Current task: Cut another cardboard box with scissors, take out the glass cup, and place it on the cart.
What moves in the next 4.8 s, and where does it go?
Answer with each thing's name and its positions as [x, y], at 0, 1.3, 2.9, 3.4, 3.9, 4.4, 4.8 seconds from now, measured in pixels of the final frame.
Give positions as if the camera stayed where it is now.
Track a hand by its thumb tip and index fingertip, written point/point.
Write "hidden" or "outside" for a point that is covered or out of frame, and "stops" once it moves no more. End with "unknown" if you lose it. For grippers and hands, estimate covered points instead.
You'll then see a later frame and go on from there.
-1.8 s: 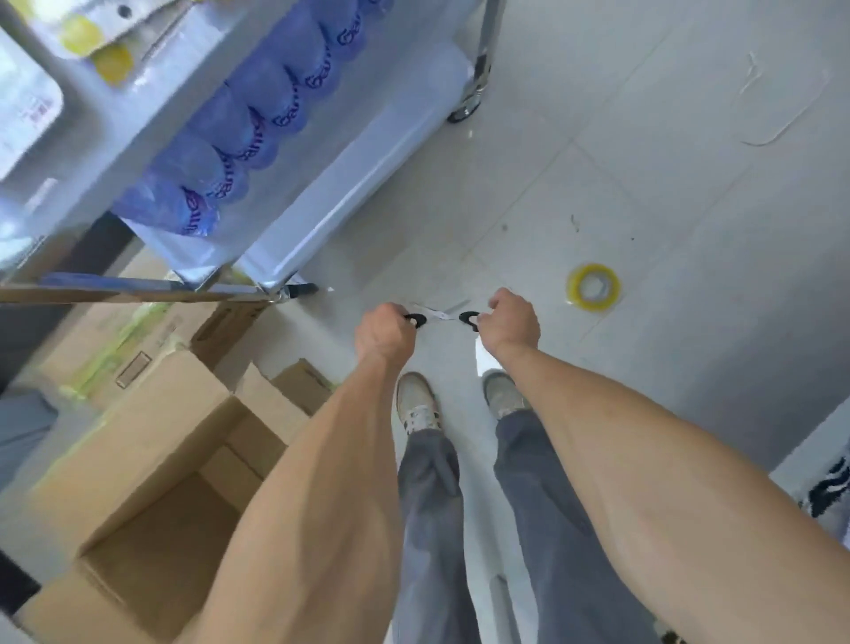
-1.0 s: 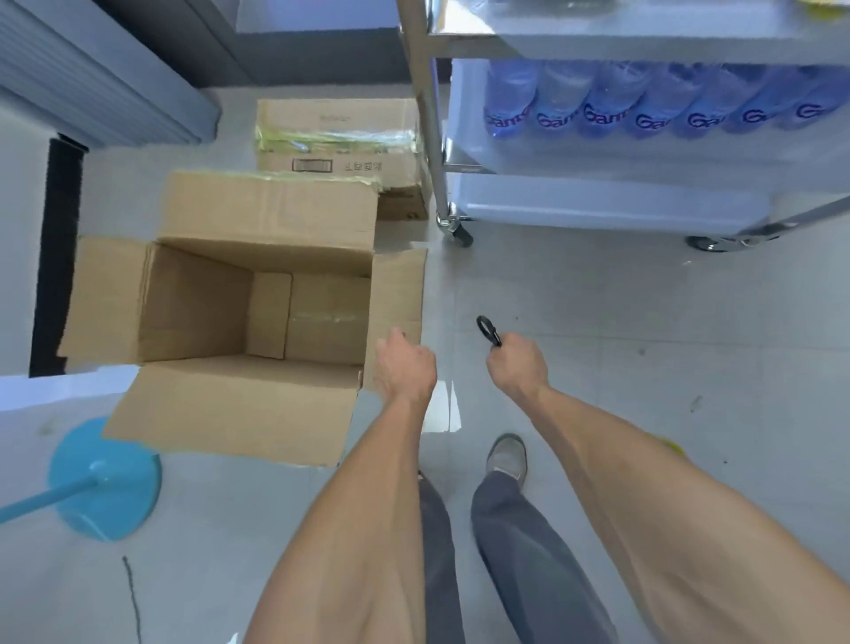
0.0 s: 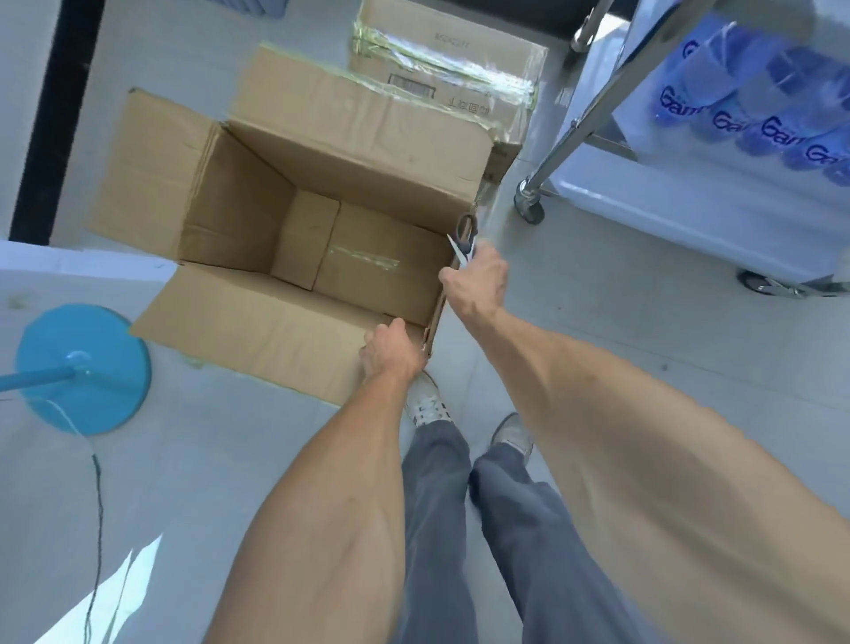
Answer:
black-handled scissors: [465, 246] [505, 233] [261, 117] [191, 78] [280, 157] [275, 141] [244, 193]
large cardboard box with open flaps: [319, 239] [321, 223] [192, 276] [167, 214] [216, 229] [233, 231] [228, 286]
left hand: [412, 348]/[399, 330] [452, 301]/[411, 265] unknown
right hand: [455, 273]/[461, 259] [505, 255]/[503, 258] [258, 128]/[253, 139] [162, 66]/[195, 118] [270, 148]/[289, 194] [273, 138]/[274, 174] [221, 211]/[241, 221]

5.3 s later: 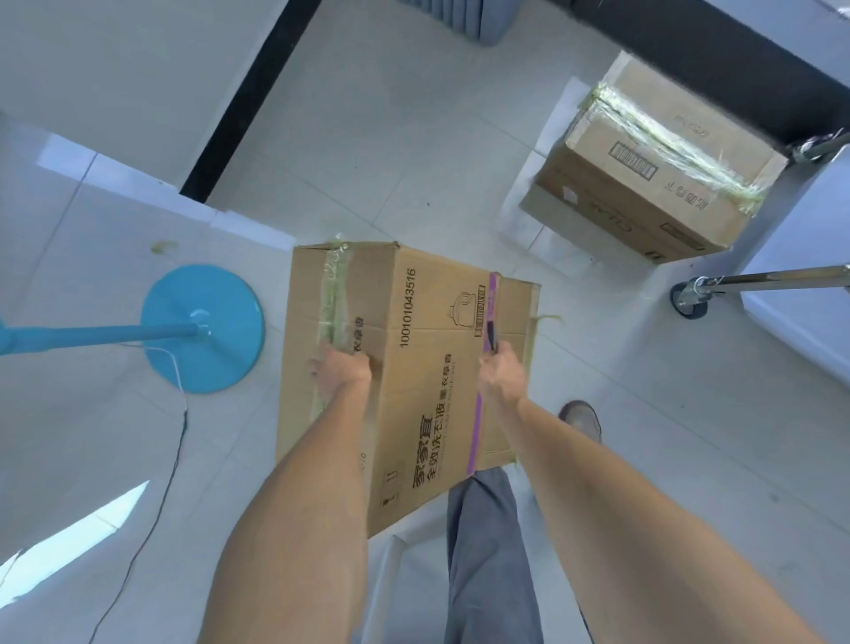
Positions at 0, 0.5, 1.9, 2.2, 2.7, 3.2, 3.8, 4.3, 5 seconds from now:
black-handled scissors: [491, 340] [455, 315] [462, 232] [466, 226] [508, 210] [534, 205] [495, 173] [464, 155] [469, 141]
large cardboard box with open flaps: [398, 372] [391, 363] [394, 313] [404, 315] [470, 276] [508, 250] [489, 248] [506, 238] [502, 247]
left hand: [364, 355]/[330, 347] [356, 348]/[311, 351] [337, 320]/[318, 344] [360, 321]/[336, 343] [427, 282]/[400, 314] [467, 287]/[426, 284] [431, 233]/[404, 239] [414, 198]/[406, 176] [452, 202]/[426, 163]
right hand: [488, 355]/[493, 355] [446, 317]/[452, 329] [465, 245]/[470, 260] [473, 243]/[472, 245] [518, 222]/[522, 218] [554, 222]/[543, 222] [499, 191]/[505, 192] [471, 168]/[470, 174] [483, 157]/[481, 155]

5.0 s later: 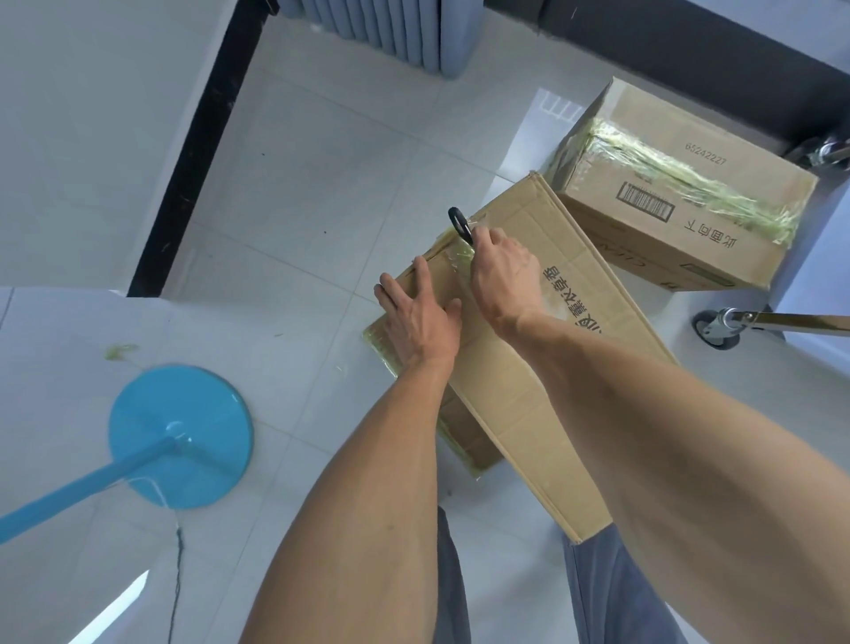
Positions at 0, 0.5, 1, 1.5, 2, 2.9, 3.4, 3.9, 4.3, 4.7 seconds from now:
black-handled scissors: [465, 231] [458, 245] [507, 303] [554, 360] [601, 409] [624, 456] [730, 577] [745, 506] [740, 506] [698, 493]
large cardboard box with open flaps: [525, 352] [539, 351] [556, 353] [564, 368] [581, 383] [582, 397] [581, 400] [599, 409] stops
left hand: [453, 298]/[415, 257] [435, 304]/[416, 257] [474, 333]/[461, 278] [495, 354]/[471, 301] [550, 411]/[543, 361] [567, 462]/[536, 387] [555, 458]/[535, 392] [599, 465]/[593, 466] [683, 513]/[675, 510] [632, 507]/[654, 522]
right hand: [486, 249]/[482, 244] [476, 272]/[475, 264] [526, 324]/[522, 322] [580, 375]/[565, 378] [623, 429]/[609, 419] [650, 488]/[640, 480] [721, 579]/[688, 557] [721, 523]/[720, 514] [732, 514]/[751, 509] [772, 530]/[773, 531]

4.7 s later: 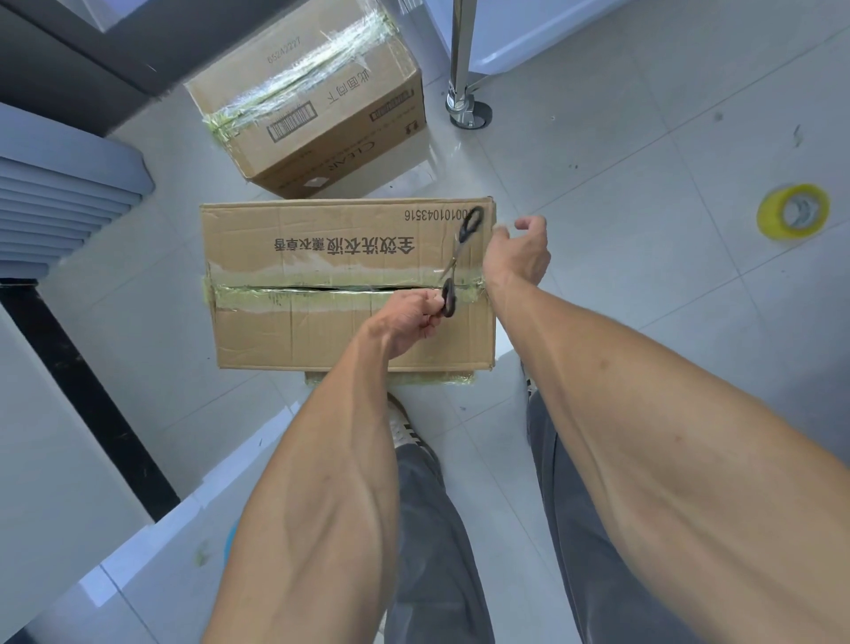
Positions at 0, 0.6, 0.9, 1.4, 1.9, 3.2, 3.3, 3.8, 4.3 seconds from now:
black-handled scissors: [456, 259] [440, 285] [451, 277] [467, 286] [489, 300] [535, 324] [526, 331] [537, 307] [426, 278]
large cardboard box with open flaps: [349, 288] [349, 288] [349, 288] [349, 288] [353, 283] [364, 290] [364, 287] [364, 301] [342, 305]
left hand: [439, 312]/[447, 308] [403, 308]/[410, 311] [425, 299]/[426, 298] [427, 314]/[442, 310] [404, 289]/[402, 284] [418, 288]/[400, 291] [419, 281]/[403, 290] [403, 304]/[415, 311] [276, 354]/[263, 346]
right hand: [509, 228]/[519, 224] [490, 263]/[483, 259] [478, 277]/[483, 277] [465, 308]/[477, 292] [494, 323]/[501, 309] [543, 356]/[541, 337] [533, 363]/[532, 346] [527, 334]/[546, 320] [420, 299]/[440, 284]

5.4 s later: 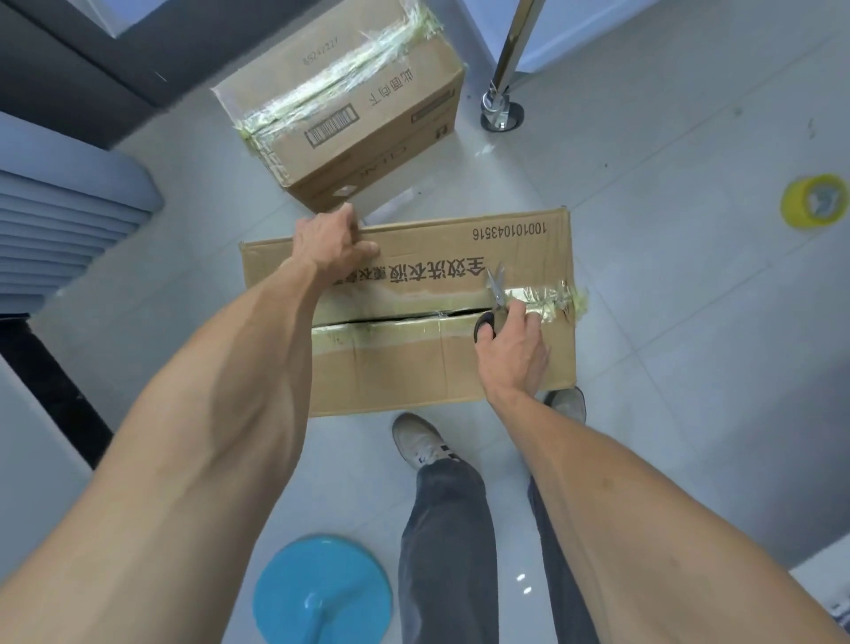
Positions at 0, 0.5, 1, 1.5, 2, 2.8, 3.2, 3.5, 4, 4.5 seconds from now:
black-handled scissors: [499, 299] [425, 276] [364, 365] [388, 384] [402, 373] [459, 367] [450, 381] [457, 383] [467, 396] [446, 417]
large cardboard box with open flaps: [418, 315] [363, 341] [285, 407] [306, 401] [325, 401] [334, 445] [336, 442] [337, 443] [344, 458] [340, 465]
left hand: [374, 242]/[353, 234] [286, 336]/[278, 346] [226, 494]/[239, 504] [311, 457]/[336, 473] [355, 471]/[377, 473] [401, 405]/[329, 360] [394, 402]/[344, 332] [398, 403]/[346, 342] [404, 412]/[348, 351] [404, 423]/[344, 357]
right hand: [489, 324]/[509, 311] [432, 301]/[445, 282] [371, 386]/[384, 371] [401, 404]/[408, 391] [415, 394]/[417, 378] [473, 386]/[476, 369] [467, 410]/[467, 391] [474, 411]/[474, 393] [484, 424]/[486, 405] [448, 437]/[465, 417]

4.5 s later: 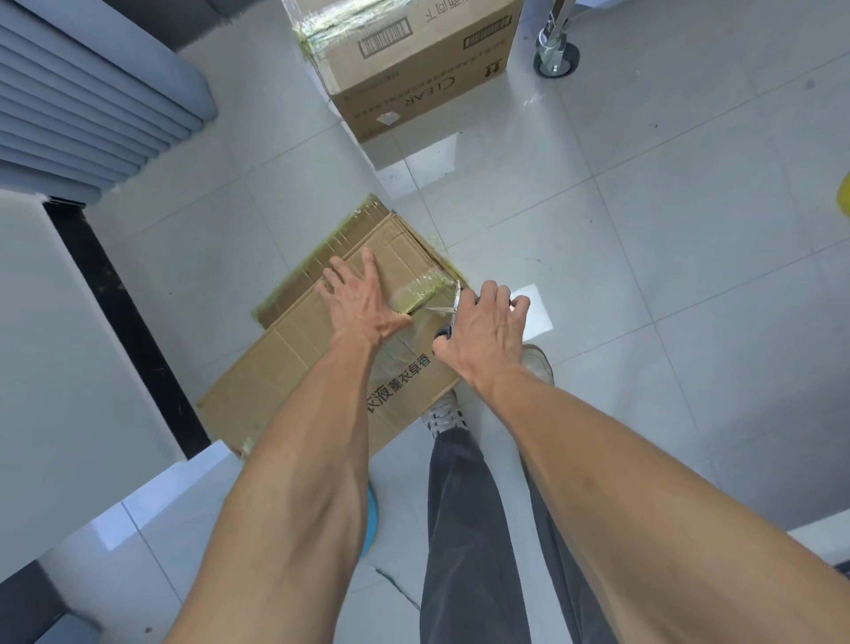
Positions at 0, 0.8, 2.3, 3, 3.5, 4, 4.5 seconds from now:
black-handled scissors: [453, 312] [447, 304] [498, 285] [519, 295] [425, 185] [415, 184] [421, 15]
large cardboard box with open flaps: [348, 341] [348, 343] [339, 347] [342, 348] [331, 337] stops
left hand: [413, 321]/[365, 250] [412, 319]/[369, 257] [394, 299]/[393, 311] [379, 315]/[388, 317] [414, 214]/[420, 242] [299, 271]/[298, 271] [350, 50]/[334, 33]
right hand: [453, 330]/[471, 316] [459, 329]/[464, 312] [500, 315]/[510, 293] [508, 302]/[528, 303] [435, 212]/[436, 225] [439, 200]/[438, 204] [434, 45]/[432, 53]

